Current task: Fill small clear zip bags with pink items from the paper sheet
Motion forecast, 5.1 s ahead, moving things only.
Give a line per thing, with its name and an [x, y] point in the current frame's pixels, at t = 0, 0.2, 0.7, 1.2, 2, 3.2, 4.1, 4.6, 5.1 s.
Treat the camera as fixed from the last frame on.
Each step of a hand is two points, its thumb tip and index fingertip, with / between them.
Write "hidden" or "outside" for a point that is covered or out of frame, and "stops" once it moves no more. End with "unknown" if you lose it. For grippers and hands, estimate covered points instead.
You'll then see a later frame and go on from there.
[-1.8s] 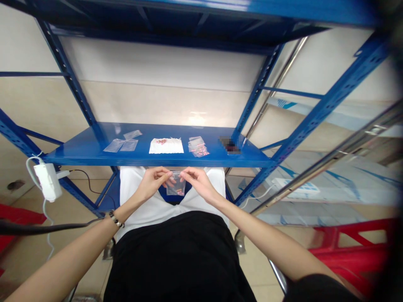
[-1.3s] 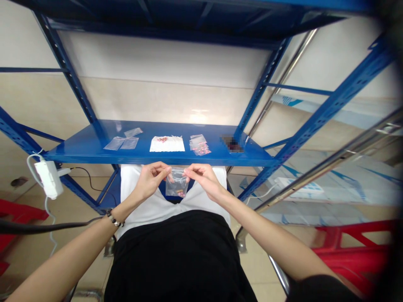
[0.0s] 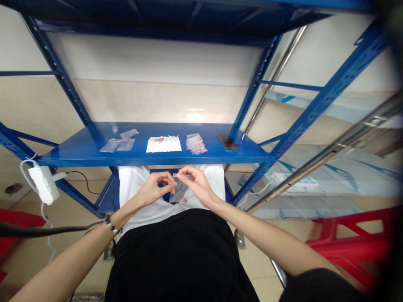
small clear zip bag with pink items: [179, 190] [177, 188] [175, 187] [177, 187] [178, 187] [176, 187] [197, 138] stops
left hand: [179, 184]/[175, 186] [176, 178]/[175, 183] [174, 176]/[173, 178] [174, 176]/[174, 179] [175, 176]/[174, 184] [172, 188]/[163, 194] [155, 185]/[161, 186] [163, 198]/[167, 200] [166, 195]/[175, 195]
right hand: [178, 174]/[178, 177] [177, 175]/[177, 177] [177, 175]/[177, 180] [177, 176]/[179, 180] [179, 178]/[179, 182] [178, 183]/[180, 187] [197, 129]/[199, 125] [141, 140]/[136, 132] [129, 142]/[124, 135]

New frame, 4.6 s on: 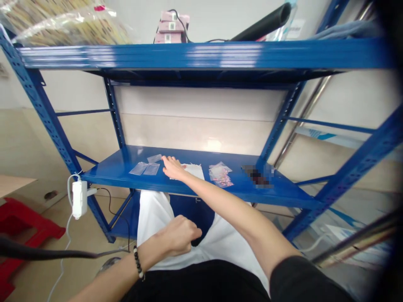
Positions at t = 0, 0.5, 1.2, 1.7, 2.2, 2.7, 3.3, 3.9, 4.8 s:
small clear zip bag: [151, 169] [149, 172] [195, 228] hidden hidden hidden hidden hidden [176, 200]
left hand: [185, 238]/[190, 241] [188, 233]/[198, 235] [200, 211]/[208, 221] [193, 215]/[199, 212] [190, 218]/[197, 214] [192, 218]/[198, 215] [194, 232]/[199, 230] [194, 234]/[198, 231] [188, 198]/[180, 203]
right hand: [166, 167]/[163, 159] [155, 167]/[151, 160] [203, 214]/[199, 205] [199, 219]/[189, 215] [202, 226]/[186, 223] [201, 231]/[186, 226] [193, 242]/[188, 240] [194, 241]/[194, 245] [203, 190]/[195, 189]

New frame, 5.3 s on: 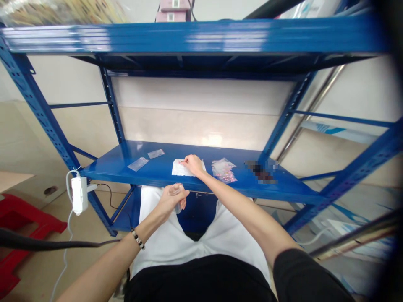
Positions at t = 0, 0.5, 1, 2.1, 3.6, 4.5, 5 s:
right hand: [183, 163]/[185, 164] [184, 163]/[184, 164] [186, 163]/[185, 163] [174, 164]/[174, 165] [184, 160]/[183, 162] [179, 161]/[179, 163] [177, 182]/[179, 185]

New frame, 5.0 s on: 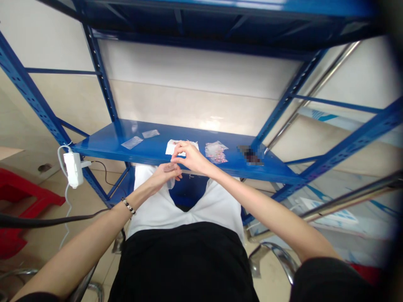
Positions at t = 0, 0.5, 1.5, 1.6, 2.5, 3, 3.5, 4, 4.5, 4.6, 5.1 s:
small clear zip bag: [171, 178] [171, 175] [171, 173] [172, 174] [169, 175] [171, 172] [173, 179] [175, 184] [175, 186] [174, 181] [170, 174]
left hand: [183, 171]/[180, 173] [177, 165]/[180, 163] [179, 163]/[177, 170] [181, 165]/[178, 173] [181, 168]/[175, 174] [185, 171]/[176, 174] [184, 170]/[178, 177] [180, 170]/[187, 165] [188, 178]/[190, 180] [185, 171]/[187, 175] [175, 160]/[175, 167]
right hand: [171, 159]/[173, 161] [186, 151]/[183, 153] [179, 156]/[178, 158] [184, 146]/[182, 147] [178, 144]/[179, 144] [179, 137]/[177, 138] [176, 157]/[174, 160] [184, 156]/[182, 158] [183, 143]/[182, 144] [183, 143]/[182, 144] [178, 143]/[178, 143]

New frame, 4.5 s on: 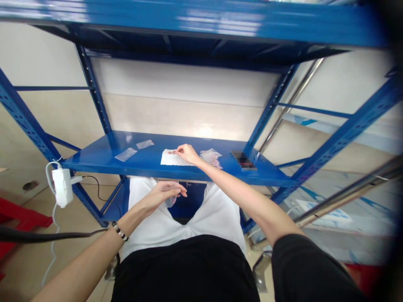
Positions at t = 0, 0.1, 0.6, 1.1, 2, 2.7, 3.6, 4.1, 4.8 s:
small clear zip bag: [170, 198] [169, 192] [164, 185] [165, 186] [169, 192] [188, 179] [192, 183] [190, 187] [174, 177]
left hand: [183, 188]/[186, 190] [180, 182]/[182, 185] [170, 170]/[170, 178] [174, 177]/[174, 179] [177, 181]/[180, 181] [187, 192]/[187, 197] [190, 200]/[186, 201] [192, 200]/[186, 202] [182, 180]/[182, 182]
right hand: [177, 152]/[176, 153] [177, 152]/[176, 153] [172, 152]/[172, 152] [158, 157]/[159, 156] [167, 174]/[171, 180] [195, 180]/[194, 173] [197, 189]/[188, 188] [193, 193]/[189, 190] [177, 149]/[176, 150]

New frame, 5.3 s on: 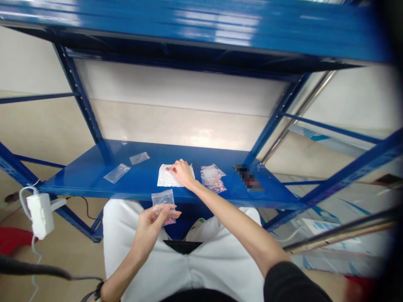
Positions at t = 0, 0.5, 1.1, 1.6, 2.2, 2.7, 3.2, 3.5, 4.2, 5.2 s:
small clear zip bag: [164, 206] [161, 202] [199, 272] [194, 271] [194, 275] [194, 270] [191, 261] [192, 256] [190, 259] [196, 252]
left hand: [171, 205]/[176, 206] [168, 203]/[169, 205] [206, 278]/[199, 261] [203, 269]/[203, 253] [202, 291]/[205, 260] [203, 286]/[206, 247] [202, 271]/[209, 252] [199, 263]/[205, 253] [206, 276]/[206, 266] [197, 250]/[196, 238]
right hand: [170, 170]/[172, 172] [181, 190]/[181, 194] [209, 244]/[205, 240] [197, 252]/[198, 249] [192, 267]/[186, 266] [191, 263]/[188, 254] [200, 251]/[197, 253] [202, 253]/[201, 254] [201, 246]/[196, 238] [208, 243]/[208, 222]

